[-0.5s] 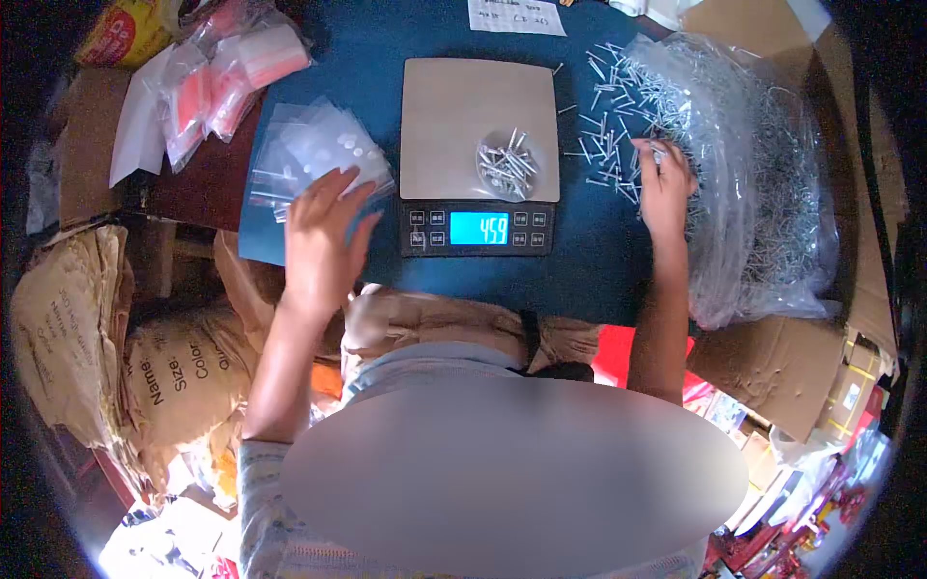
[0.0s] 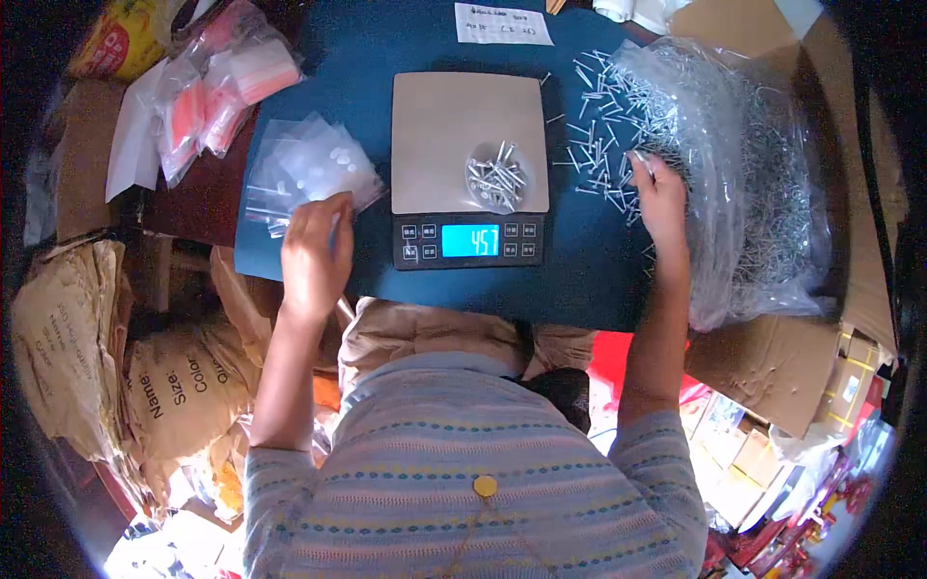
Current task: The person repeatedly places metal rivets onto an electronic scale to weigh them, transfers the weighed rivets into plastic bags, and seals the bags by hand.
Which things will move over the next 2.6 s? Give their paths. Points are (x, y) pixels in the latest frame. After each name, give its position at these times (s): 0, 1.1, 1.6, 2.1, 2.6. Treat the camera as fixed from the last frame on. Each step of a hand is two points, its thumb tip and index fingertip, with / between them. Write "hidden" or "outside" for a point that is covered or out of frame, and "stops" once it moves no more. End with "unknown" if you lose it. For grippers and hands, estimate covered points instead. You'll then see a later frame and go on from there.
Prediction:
small clear zip bag: hidden (492, 356) (494, 350) (461, 279) (465, 223)
clear plastic scoop of rivets: (498, 177) (498, 177) (498, 177) (498, 177) (520, 185)
left hand: (339, 214)/(341, 197) (474, 350)/(482, 343) (492, 372)/(478, 357) (465, 332)/(454, 321) (451, 255)/(464, 239)
right hand: (637, 158)/(634, 156) (498, 359)/(507, 338) (500, 350)/(505, 340) (515, 223)/(545, 155) (521, 221)/(511, 151)

